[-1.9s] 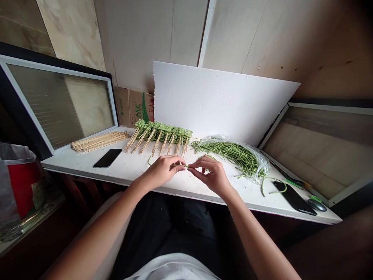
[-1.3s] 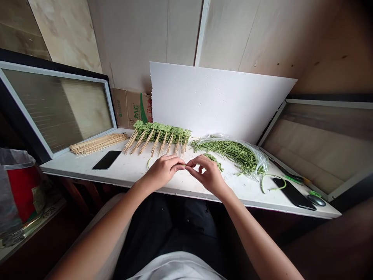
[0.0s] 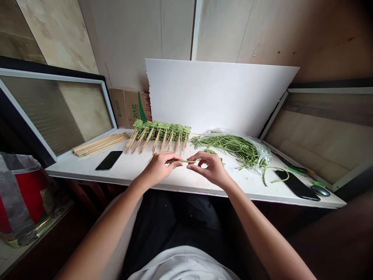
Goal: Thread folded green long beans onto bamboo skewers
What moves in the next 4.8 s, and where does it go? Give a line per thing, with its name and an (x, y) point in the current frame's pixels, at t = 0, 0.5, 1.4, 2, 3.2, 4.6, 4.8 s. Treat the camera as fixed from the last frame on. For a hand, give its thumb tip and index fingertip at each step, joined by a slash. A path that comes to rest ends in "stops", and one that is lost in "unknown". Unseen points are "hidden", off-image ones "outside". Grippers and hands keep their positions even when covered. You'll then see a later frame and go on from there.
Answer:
green long bean: (174, 162) (174, 161) (175, 165) (162, 158) (161, 165) (171, 164) (171, 164)
left hand: (183, 162)/(183, 161) (183, 161)/(184, 160) (181, 168)/(186, 172) (178, 159)/(176, 159) (182, 163)/(184, 155) (186, 164)/(186, 163) (186, 164)/(185, 163)
right hand: (189, 166)/(188, 161) (189, 163)/(188, 163) (187, 167)/(187, 170) (216, 147)/(216, 147) (218, 150)/(215, 153) (189, 165)/(191, 162) (189, 164)/(191, 163)

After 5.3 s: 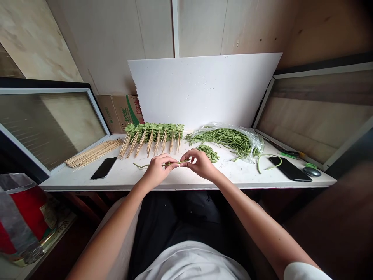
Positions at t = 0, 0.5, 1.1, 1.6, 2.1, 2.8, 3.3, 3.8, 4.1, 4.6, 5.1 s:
green long bean: (164, 164) (164, 165) (166, 166) (152, 158) (160, 162) (168, 164) (169, 164) (169, 167) (170, 169) (164, 163) (168, 164)
left hand: (180, 164)/(179, 164) (178, 166)/(179, 168) (178, 168)/(180, 170) (165, 158)/(166, 158) (172, 161)/(174, 159) (178, 165)/(178, 158) (178, 165)/(179, 164) (178, 167)/(181, 170) (176, 169)/(181, 174) (174, 161)/(176, 160) (177, 166)/(178, 162)
right hand: (178, 164)/(181, 162) (177, 167)/(180, 166) (180, 172)/(180, 170) (194, 154)/(195, 155) (192, 163)/(191, 165) (181, 161)/(181, 161) (178, 164)/(181, 163) (179, 169)/(180, 169) (181, 171)/(183, 172) (191, 165)/(191, 166) (187, 159)/(187, 165)

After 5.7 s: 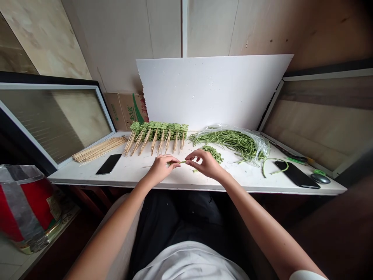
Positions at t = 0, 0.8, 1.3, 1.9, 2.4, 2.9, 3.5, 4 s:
green long bean: (174, 163) (175, 167) (170, 163) (171, 163) (173, 166) (178, 163) (179, 168) (163, 160)
left hand: (181, 164)/(181, 164) (180, 166)/(181, 172) (180, 164)/(180, 166) (180, 167)/(181, 166) (181, 170)/(185, 158) (181, 164)/(180, 165) (180, 167)/(182, 173) (173, 161)/(174, 163)
right hand: (184, 163)/(185, 161) (184, 169)/(185, 170) (195, 164)/(194, 166) (194, 160)/(195, 166) (182, 167)/(182, 169) (183, 166)/(184, 163) (185, 168)/(183, 170) (191, 159)/(193, 159)

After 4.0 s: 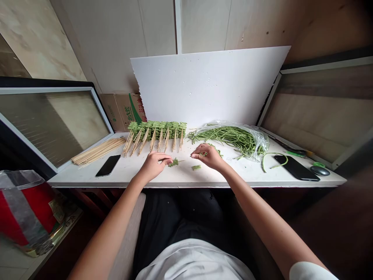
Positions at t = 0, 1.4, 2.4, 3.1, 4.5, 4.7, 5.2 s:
green long bean: (161, 159) (174, 159) (174, 166) (168, 162) (164, 162) (167, 162) (170, 160)
left hand: (172, 160)/(173, 162) (176, 160)/(177, 156) (180, 166)/(180, 171) (181, 163)/(180, 163) (178, 163)/(176, 161) (180, 165)/(180, 159) (177, 161)/(177, 160)
right hand: (190, 157)/(192, 157) (181, 161)/(181, 159) (181, 165)/(181, 167) (181, 166)/(181, 165) (191, 156)/(191, 158) (183, 160)/(183, 163) (182, 159)/(183, 162)

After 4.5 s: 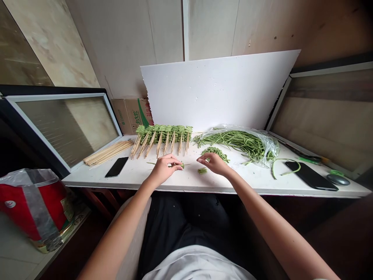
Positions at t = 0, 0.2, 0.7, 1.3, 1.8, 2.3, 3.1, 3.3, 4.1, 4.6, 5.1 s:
green long bean: (170, 165) (174, 166) (177, 163) (182, 166) (184, 168) (180, 168) (173, 164) (173, 162) (181, 161) (183, 165) (173, 163)
left hand: (184, 166)/(183, 165) (186, 169)/(186, 162) (183, 165)/(183, 164) (186, 166)/(186, 166) (185, 166)/(186, 170) (186, 170)/(187, 174) (178, 165)/(180, 166) (178, 164)/(181, 164) (183, 163)/(184, 162) (185, 165)/(186, 168) (178, 162)/(179, 166)
right hand: (198, 160)/(197, 162) (190, 164)/(189, 167) (189, 163)/(189, 165) (186, 168)/(187, 165) (186, 168)/(187, 169) (187, 170)/(189, 171) (198, 168)/(200, 169) (199, 163)/(200, 165) (189, 162)/(189, 163) (186, 166)/(187, 167) (193, 162)/(194, 164)

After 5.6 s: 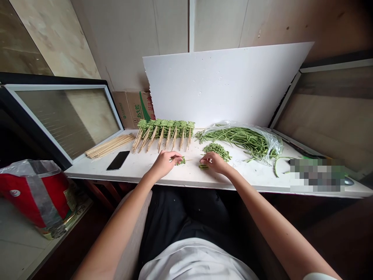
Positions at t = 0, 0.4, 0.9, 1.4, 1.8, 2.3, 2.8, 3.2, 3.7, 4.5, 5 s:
green long bean: (175, 158) (178, 155) (186, 155) (187, 158) (186, 162) (178, 158) (179, 160) (181, 162) (189, 160) (185, 164) (185, 166)
left hand: (183, 158)/(182, 158) (185, 154)/(183, 155) (187, 155)/(185, 153) (189, 157)/(189, 158) (187, 160)/(188, 164) (183, 154)/(183, 157) (185, 160)/(183, 162) (186, 164)/(185, 161) (195, 164)/(192, 164) (189, 156)/(189, 159) (189, 161)/(186, 164)
right hand: (200, 161)/(201, 164) (190, 163)/(189, 161) (191, 157)/(190, 154) (189, 160)/(191, 159) (188, 163)/(189, 163) (193, 158)/(192, 159) (200, 151)/(195, 150) (199, 152)/(198, 153) (192, 159)/(190, 159) (191, 158)/(191, 157) (187, 164)/(187, 163)

